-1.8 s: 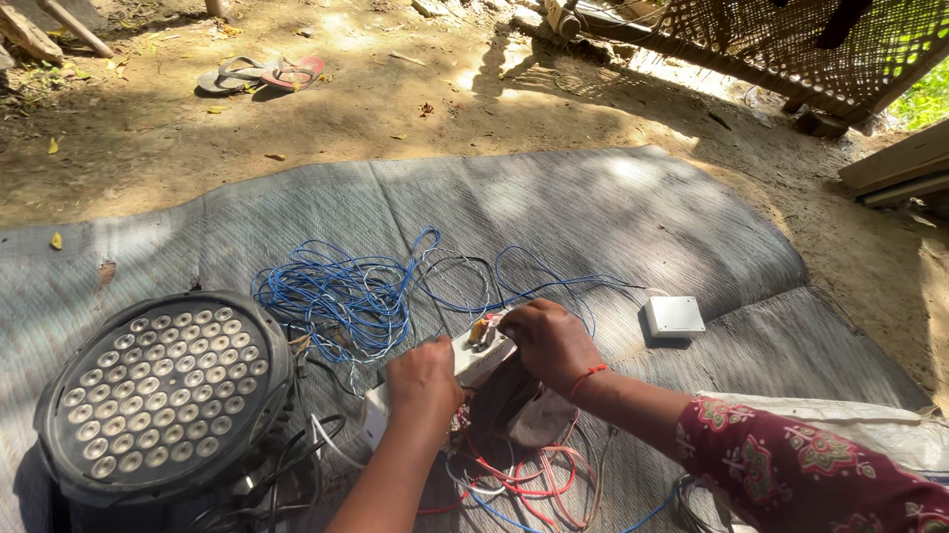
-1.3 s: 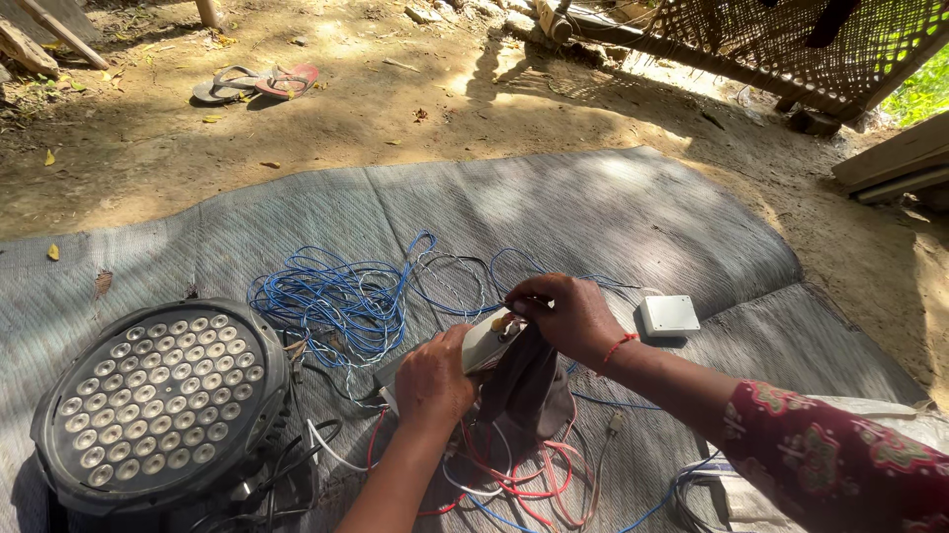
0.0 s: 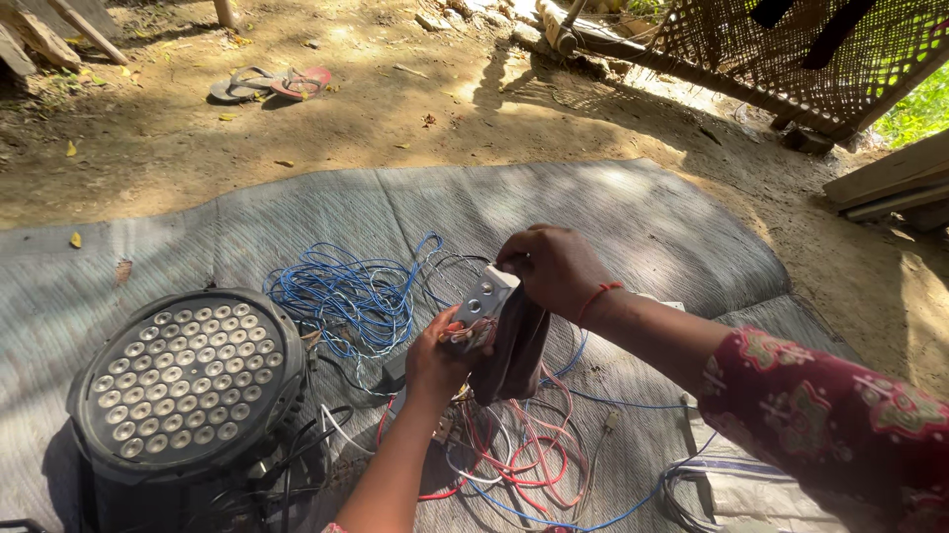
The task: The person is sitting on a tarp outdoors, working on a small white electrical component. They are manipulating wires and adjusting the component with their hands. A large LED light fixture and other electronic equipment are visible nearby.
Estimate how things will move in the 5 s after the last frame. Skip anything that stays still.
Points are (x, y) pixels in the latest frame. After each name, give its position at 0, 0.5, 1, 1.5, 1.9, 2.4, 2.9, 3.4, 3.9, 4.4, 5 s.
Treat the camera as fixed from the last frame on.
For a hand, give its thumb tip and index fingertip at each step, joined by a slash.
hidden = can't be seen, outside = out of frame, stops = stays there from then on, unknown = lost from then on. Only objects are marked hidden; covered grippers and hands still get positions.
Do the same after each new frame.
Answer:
white socket box with wires: (480, 308) (453, 312) (464, 309) (468, 312) (478, 312) (478, 309) (478, 305) (485, 305) (491, 290) (499, 288) (500, 286)
dark brown cloth: (513, 343) (496, 356) (504, 352) (506, 356) (512, 354) (512, 351) (511, 350) (518, 349) (511, 372) (512, 375) (510, 381)
left hand: (495, 351)/(460, 308) (473, 350)/(445, 314) (484, 351)/(455, 315) (487, 353)/(460, 318) (493, 356)/(458, 318) (498, 350)/(465, 315) (501, 345)/(469, 313) (505, 343)/(474, 311) (501, 331)/(474, 302) (500, 342)/(475, 301) (504, 345)/(471, 301)
right hand: (508, 262)/(502, 261) (480, 288)/(472, 283) (490, 278)/(487, 274) (490, 281)/(487, 278) (507, 271)/(500, 270) (500, 274)/(495, 273) (503, 276)/(498, 272) (509, 273)/(506, 269) (493, 320)/(475, 317) (472, 326)/(460, 317) (482, 329)/(458, 323)

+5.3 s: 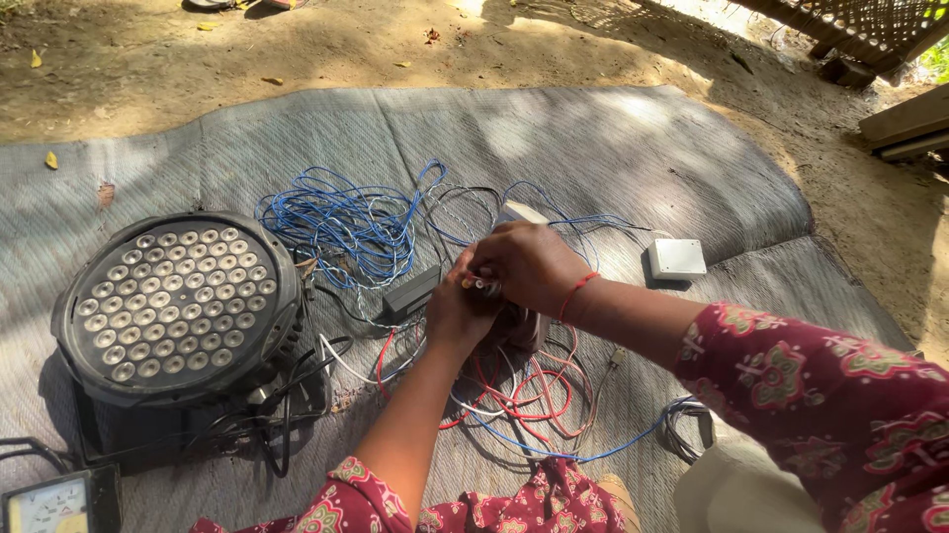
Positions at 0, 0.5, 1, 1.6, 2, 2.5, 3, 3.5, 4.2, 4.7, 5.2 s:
left hand: (508, 292)/(479, 244) (511, 287)/(484, 244) (513, 289)/(485, 240) (508, 283)/(478, 248) (505, 291)/(480, 248) (502, 293)/(485, 246) (494, 295)/(486, 255) (493, 291)/(481, 250) (480, 278)/(470, 242) stops
right hand: (484, 274)/(477, 266) (498, 276)/(474, 266) (503, 276)/(492, 266) (504, 276)/(489, 265) (467, 272)/(464, 261) (477, 288)/(467, 276) (465, 279)/(461, 269) (471, 282)/(460, 272) (469, 291)/(459, 271) (474, 284)/(474, 272) (462, 279)/(456, 265)

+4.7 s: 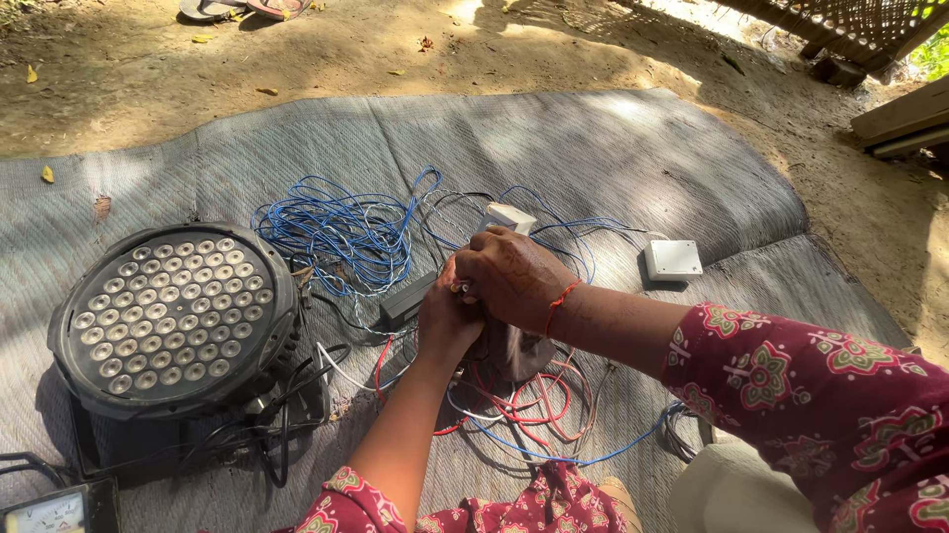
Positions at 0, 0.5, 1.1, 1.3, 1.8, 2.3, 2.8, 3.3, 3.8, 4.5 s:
left hand: (474, 291)/(471, 258) (475, 285)/(469, 264) (486, 296)/(473, 257) stops
right hand: (467, 290)/(468, 277) (456, 285)/(449, 271) (470, 303)/(474, 295) (470, 299)/(469, 287) (471, 303)/(459, 292) (475, 307)/(458, 289) stops

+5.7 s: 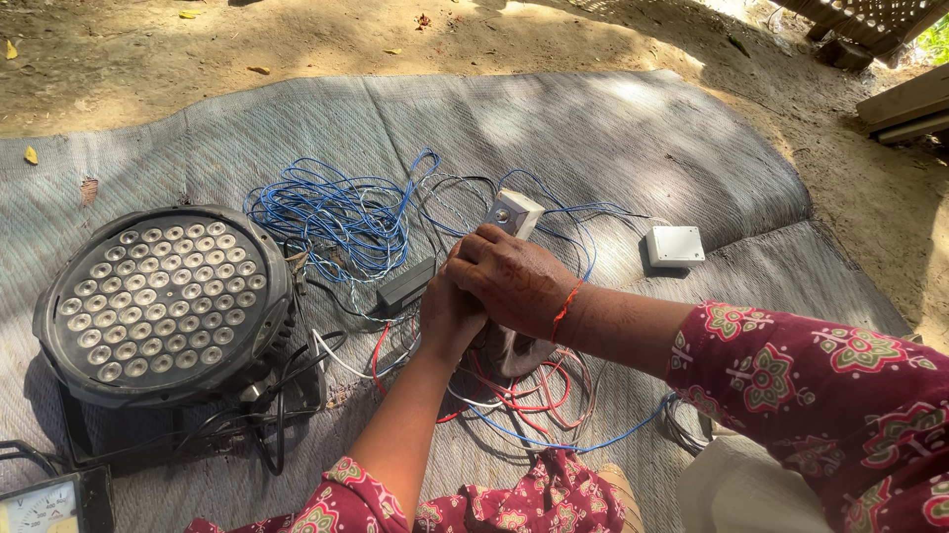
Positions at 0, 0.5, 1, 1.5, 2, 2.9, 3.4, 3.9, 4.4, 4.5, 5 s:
dark brown cloth: (515, 348) (516, 345) (513, 343) (512, 332) stops
right hand: (478, 293)/(462, 273) (474, 292)/(467, 276) (468, 293)/(455, 276) (473, 277)/(464, 266) (480, 266)/(469, 263) stops

